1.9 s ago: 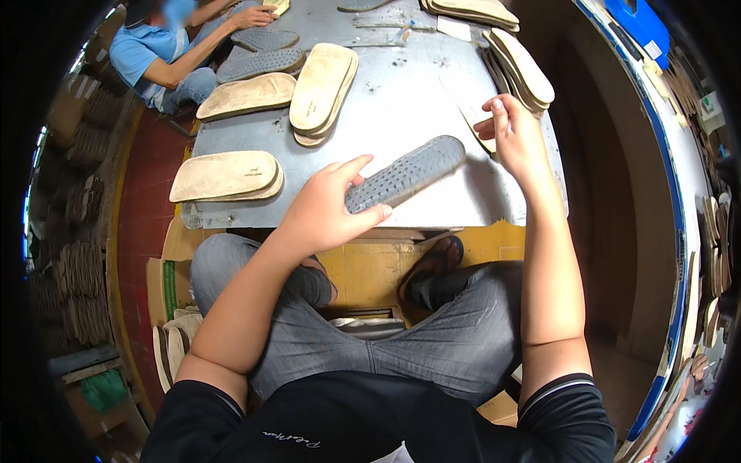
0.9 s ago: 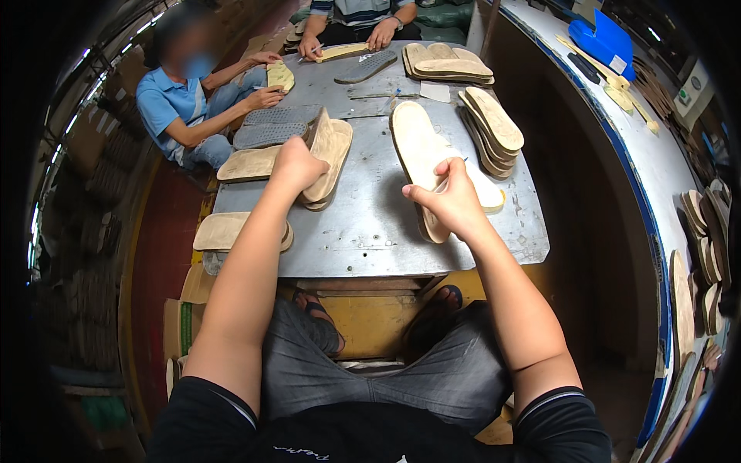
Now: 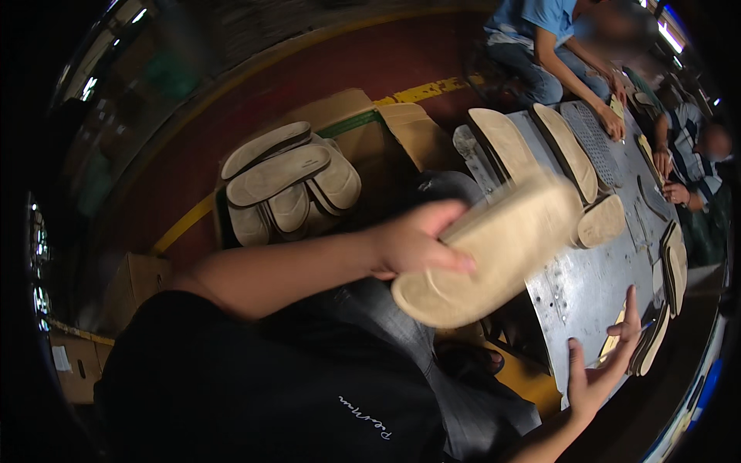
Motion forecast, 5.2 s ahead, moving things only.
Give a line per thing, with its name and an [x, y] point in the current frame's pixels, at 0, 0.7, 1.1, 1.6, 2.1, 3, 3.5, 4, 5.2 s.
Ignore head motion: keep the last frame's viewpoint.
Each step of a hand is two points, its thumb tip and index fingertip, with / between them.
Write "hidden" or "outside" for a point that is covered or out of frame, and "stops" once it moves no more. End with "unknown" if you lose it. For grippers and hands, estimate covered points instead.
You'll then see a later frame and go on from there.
sandal sole with tan top and grey tread: [479, 241] [296, 222] [300, 218] hidden hidden hidden hidden hidden hidden
sandal sole with tan top and grey tread: [489, 252] [292, 212] [295, 208] [298, 205] hidden hidden hidden hidden hidden
sandal sole with tan top and grey tread: [655, 338] [655, 338] [655, 338] [655, 338] [655, 338] [654, 329] [619, 296] [595, 301] [558, 319]
sandal sole with tan top and grey tread: hidden hidden hidden hidden hidden hidden hidden [633, 345] [614, 310]
left hand: [467, 267]/[478, 233] [277, 213]/[268, 204] [276, 199]/[265, 194] [301, 232]/[294, 177] [413, 179]/[425, 130] [583, 288]/[594, 277] [605, 297]/[594, 283] [558, 307]/[596, 278] [536, 298]/[574, 276]
right hand: [572, 342]/[608, 328] [592, 330]/[613, 329] [591, 332]/[612, 330] [588, 331]/[610, 326] [583, 320]/[632, 305] [640, 334]/[648, 355] [596, 327]/[600, 336] [598, 367]/[609, 372] [613, 328]/[621, 332]

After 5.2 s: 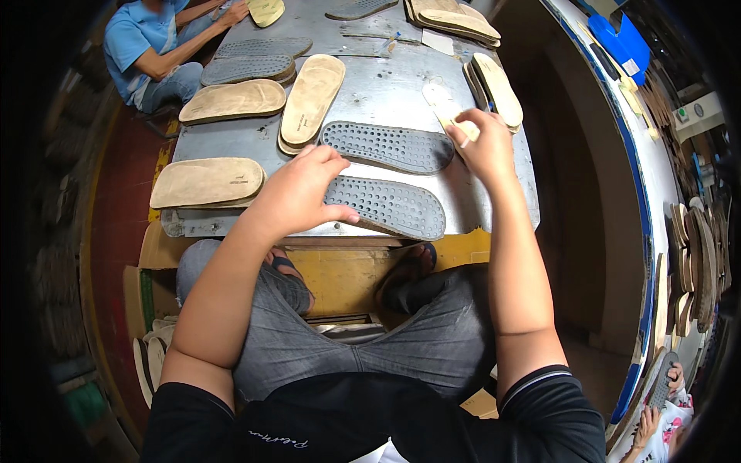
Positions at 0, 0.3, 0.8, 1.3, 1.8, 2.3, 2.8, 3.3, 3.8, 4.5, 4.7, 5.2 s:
sandal sole with tan top and grey tread: [380, 206] [383, 207] [393, 196] [384, 199] stops
flat yellow sole template: [454, 119] [463, 130] [468, 129] [409, 169] [395, 138] [411, 145] stops
left hand: [343, 220]/[347, 162] [345, 224]/[354, 173] [359, 210]/[358, 159] [341, 220]/[351, 148] [332, 159]/[362, 112] [356, 165]/[377, 134] [354, 164]/[366, 141] [357, 166]/[364, 147] [359, 169]/[372, 151] stops
right hand: [449, 129]/[461, 121] [485, 166]/[508, 178] [509, 159]/[510, 163] [478, 167]/[482, 170] [446, 151]/[460, 151] [457, 156]/[476, 152] [453, 163]/[473, 157] [456, 165]/[476, 158] [465, 162]/[482, 153] [385, 113]/[384, 125] [381, 127]/[381, 126] [381, 119]/[382, 118]

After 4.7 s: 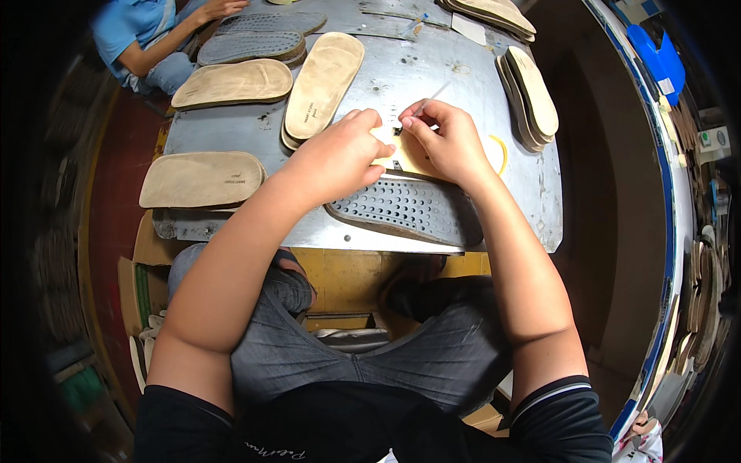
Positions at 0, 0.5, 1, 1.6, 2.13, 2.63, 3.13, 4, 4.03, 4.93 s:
flat yellow sole template: [431, 155] [434, 152] [434, 151] [434, 150] [433, 151] [434, 152] [433, 152] [434, 153] [434, 154] [456, 156]
left hand: [376, 168]/[388, 152] [375, 168]/[388, 149] [375, 168]/[386, 150] [374, 167]/[387, 150] [374, 167]/[386, 148] [376, 167]/[387, 152] [377, 167]/[387, 150] [376, 167]/[388, 151] [375, 167]/[387, 151] [365, 154]/[397, 127]
right hand: [404, 121]/[404, 120] [405, 112]/[405, 111] [400, 116]/[400, 115] [402, 118]/[399, 118] [402, 128]/[402, 129] [398, 157]/[398, 157] [399, 157]/[397, 158] [397, 153]/[397, 154] [398, 155]/[397, 157] [523, 169]/[534, 160]

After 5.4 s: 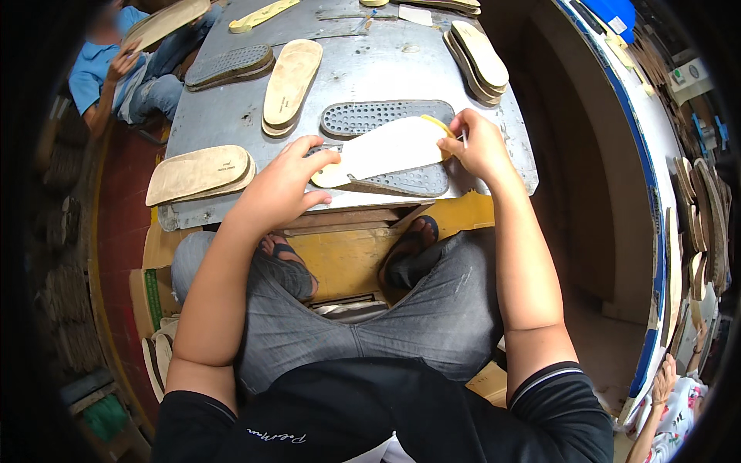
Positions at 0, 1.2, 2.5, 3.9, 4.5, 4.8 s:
flat yellow sole template: [383, 152] [385, 167] stops
right hand: [446, 138]/[460, 133] [447, 164]/[460, 151] [351, 133]/[349, 138] [341, 139]/[344, 140] [340, 141]/[343, 143] [351, 146]/[353, 151]

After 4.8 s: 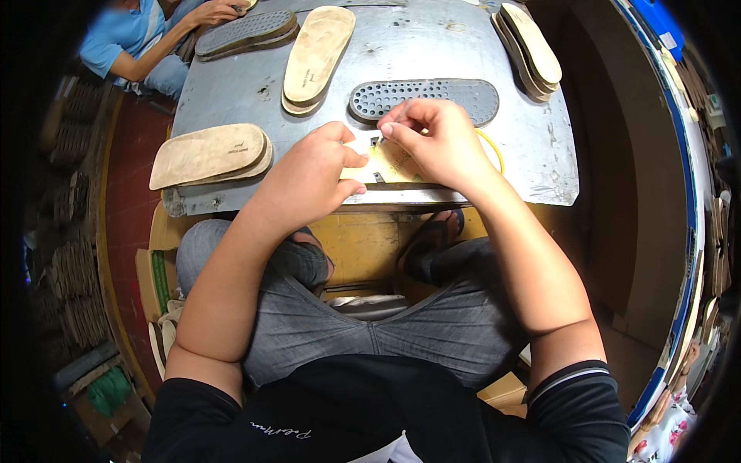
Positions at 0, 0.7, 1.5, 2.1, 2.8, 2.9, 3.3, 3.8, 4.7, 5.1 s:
sandal sole with tan top and grey tread: [415, 186] [415, 186] [415, 186] [415, 186] [415, 186] [415, 186] [415, 186] [415, 186] [423, 162] [416, 164]
flat yellow sole template: [419, 161] [421, 159] [423, 159] [420, 155] [417, 159] [419, 161] [413, 160] [411, 157] [525, 143] [526, 144]
left hand: [359, 189]/[363, 160] [358, 189]/[364, 162] [358, 189]/[362, 163] [358, 191]/[362, 161] [358, 192]/[363, 163] [361, 192]/[366, 163] [360, 190]/[364, 159] [356, 186]/[368, 141] [405, 206]/[419, 139] [425, 223]/[446, 170]
right hand: [387, 131]/[388, 137] [380, 170]/[381, 171] [377, 164]/[390, 170] [390, 155]/[394, 159] [391, 142]/[397, 150] [395, 142]/[398, 148] [405, 128]/[405, 133] [440, 141]/[441, 110] [503, 113]/[538, 92] [435, 117]/[464, 62]

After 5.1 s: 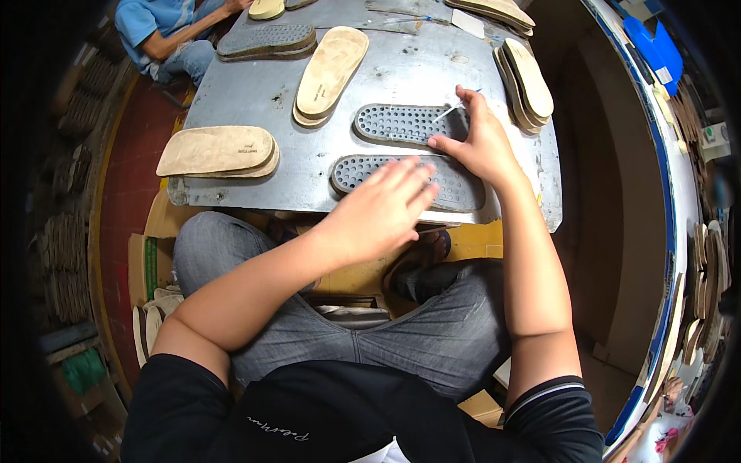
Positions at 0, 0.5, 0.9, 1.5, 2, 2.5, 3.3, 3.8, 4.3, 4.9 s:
sandal sole with tan top and grey tread: [408, 183] [407, 193] [365, 154] [372, 103] [131, 287] [164, 356] hidden hidden hidden hidden
sandal sole with tan top and grey tread: [417, 125] [411, 121] [473, 90] [352, 115] [152, 267] hidden hidden hidden hidden hidden
sandal sole with tan top and grey tread: [529, 78] [529, 78] [529, 78] [529, 78] [529, 78] [529, 78] [532, 80] [543, 75] [425, 157] [398, 171]
left hand: [411, 240]/[435, 191] [379, 226]/[402, 169] [365, 153]/[379, 143] [368, 113]/[367, 100] [135, 289]/[136, 276] [151, 336]/[123, 345] [380, 168]/[380, 147] [390, 190]/[395, 171] [386, 194]/[399, 112] [371, 193]/[397, 146]
right hand: [429, 142]/[460, 92] [426, 144]/[443, 110] [503, 90]/[499, 103] [417, 129]/[424, 109] [476, 106]/[474, 89] [455, 115]/[459, 94] [539, 101]/[558, 105] [557, 90]/[565, 100] [472, 122]/[479, 140] [518, 92]/[550, 101]

